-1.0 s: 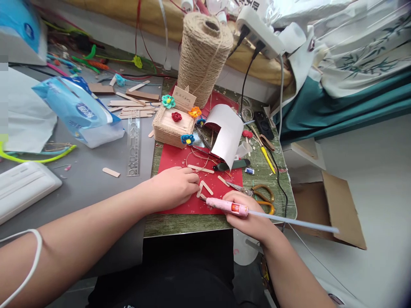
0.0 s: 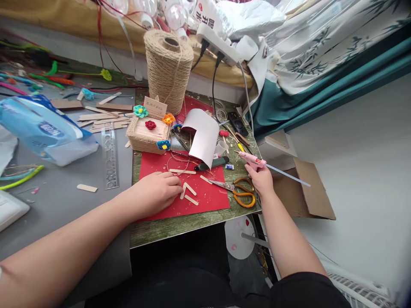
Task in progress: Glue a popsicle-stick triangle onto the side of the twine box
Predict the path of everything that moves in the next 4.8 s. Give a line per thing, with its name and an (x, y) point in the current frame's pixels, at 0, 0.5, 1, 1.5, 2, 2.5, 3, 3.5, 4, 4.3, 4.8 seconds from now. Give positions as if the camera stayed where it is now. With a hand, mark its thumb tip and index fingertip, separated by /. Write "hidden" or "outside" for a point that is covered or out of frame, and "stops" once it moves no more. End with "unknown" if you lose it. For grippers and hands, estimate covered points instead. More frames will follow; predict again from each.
short popsicle stick piece: (191, 200) (191, 200) (191, 200) (187, 198) (187, 197) (187, 198) (183, 199) (183, 198) (182, 198) (184, 198) (187, 197)
left hand: (177, 193)/(182, 194) (176, 190)/(176, 191) (175, 191)/(177, 191) (177, 190)/(178, 191) (179, 197)/(180, 196) (180, 196)/(181, 196) (180, 196)/(180, 197) (178, 196)/(180, 197) (176, 194)/(180, 197) (181, 203)/(178, 204) (181, 200)/(176, 203)
right hand: (246, 165)/(249, 164) (247, 182)/(249, 182) (198, 203)/(196, 206) (195, 198)/(194, 200) (195, 197)/(193, 198) (196, 196)/(194, 198) (188, 202)/(180, 200) (190, 200)/(181, 199) (189, 200)/(181, 200) (190, 200)/(182, 199) (191, 198)/(186, 195)

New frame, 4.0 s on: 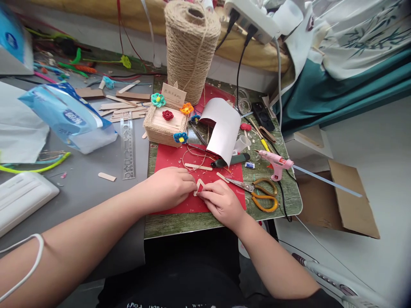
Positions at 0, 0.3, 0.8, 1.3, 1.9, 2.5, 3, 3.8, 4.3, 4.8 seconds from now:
popsicle-stick triangle frame: (200, 187) (200, 185) (203, 188) (204, 187) (204, 188) (200, 188) (201, 183) (202, 178) (201, 178) (203, 173)
short popsicle stick piece: (196, 194) (199, 194) (204, 194) (205, 193) (205, 193) hidden hidden hidden hidden hidden
left hand: (191, 190)/(195, 194) (196, 201)/(193, 201) (195, 198)/(190, 200) (196, 191)/(196, 185) (197, 197)/(206, 178) (193, 195)/(200, 179) (201, 183)/(198, 182) (199, 178)/(192, 178) (200, 179)/(195, 172) (200, 181)/(196, 178)
right hand: (204, 198)/(196, 197) (205, 198)/(197, 196) (207, 196)/(202, 192) (204, 195)/(206, 179) (223, 192)/(218, 184) (204, 185)/(207, 188) (205, 184)/(205, 187) (209, 180)/(207, 179) (211, 178)/(211, 178) (213, 175)/(212, 176)

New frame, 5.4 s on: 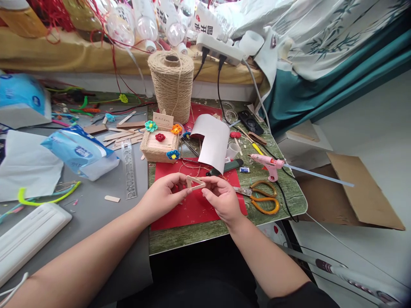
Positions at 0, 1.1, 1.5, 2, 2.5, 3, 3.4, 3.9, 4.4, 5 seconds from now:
popsicle-stick triangle frame: (195, 183) (197, 182) (194, 183) (196, 184) (193, 186) (190, 193) (196, 194) (196, 189) (196, 191) (200, 198)
left hand: (192, 189)/(190, 187) (193, 189)/(190, 187) (192, 189)/(190, 186) (189, 184)/(187, 181) (187, 185)/(186, 180) (188, 183)/(185, 177) (192, 191)/(191, 183) (192, 190)/(190, 184) (192, 191)/(190, 185) (196, 205)/(201, 202)
right hand: (202, 189)/(202, 180) (206, 186)/(204, 185) (204, 187)/(203, 190) (200, 191)/(202, 197) (196, 196)/(199, 201) (194, 202)/(200, 207) (200, 203)/(205, 206) (201, 198)/(205, 203) (208, 193)/(206, 197) (215, 201)/(210, 198)

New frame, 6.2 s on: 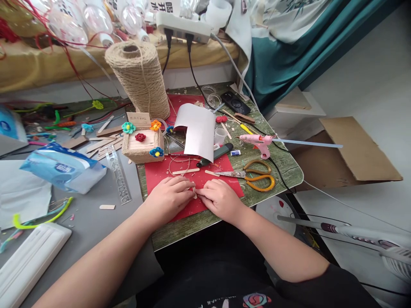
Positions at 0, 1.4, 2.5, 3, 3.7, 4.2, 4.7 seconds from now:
pink hot glue gun: (259, 141) hidden (220, 198) stops

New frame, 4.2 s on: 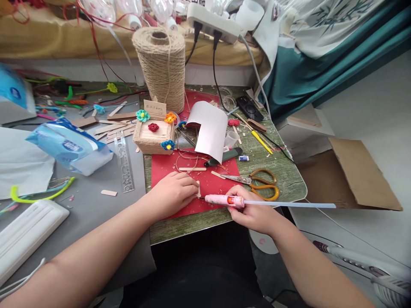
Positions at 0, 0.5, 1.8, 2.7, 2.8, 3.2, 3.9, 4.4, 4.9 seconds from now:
pink hot glue gun: (226, 201) (227, 200) (289, 153) (266, 147) stops
left hand: (197, 194)/(199, 194) (196, 195)/(199, 195) (196, 195)/(197, 196) (195, 196)/(196, 196) (195, 196)/(196, 196) (195, 194)/(200, 192) (196, 196)/(202, 193) (194, 187)/(192, 177) (196, 186)/(193, 186)
right hand: (233, 209)/(229, 202) (233, 209)/(229, 201) (278, 161)/(281, 158) (270, 155)/(280, 148) (275, 163)/(286, 154) (205, 201)/(206, 189) (203, 201)/(206, 190) (208, 186)/(210, 184) (209, 187)/(210, 185)

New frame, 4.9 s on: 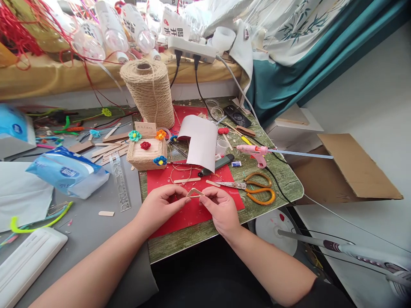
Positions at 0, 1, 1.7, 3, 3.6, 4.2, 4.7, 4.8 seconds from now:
popsicle-stick triangle frame: (194, 193) (194, 191) (193, 190) (192, 193) (192, 195) (191, 188) (186, 192) (186, 193)
left hand: (189, 198)/(187, 198) (189, 197)/(186, 198) (186, 196)/(185, 192) (176, 213)/(182, 213) (176, 219)/(181, 219) (182, 195)/(179, 191) (188, 197)/(184, 197) (188, 196)/(184, 198)
right hand: (201, 198)/(203, 196) (202, 196)/(201, 193) (201, 196)/(201, 196) (202, 197)/(203, 189) (212, 184)/(207, 188) (197, 194)/(199, 189) (194, 197)/(196, 198) (193, 198)/(195, 199)

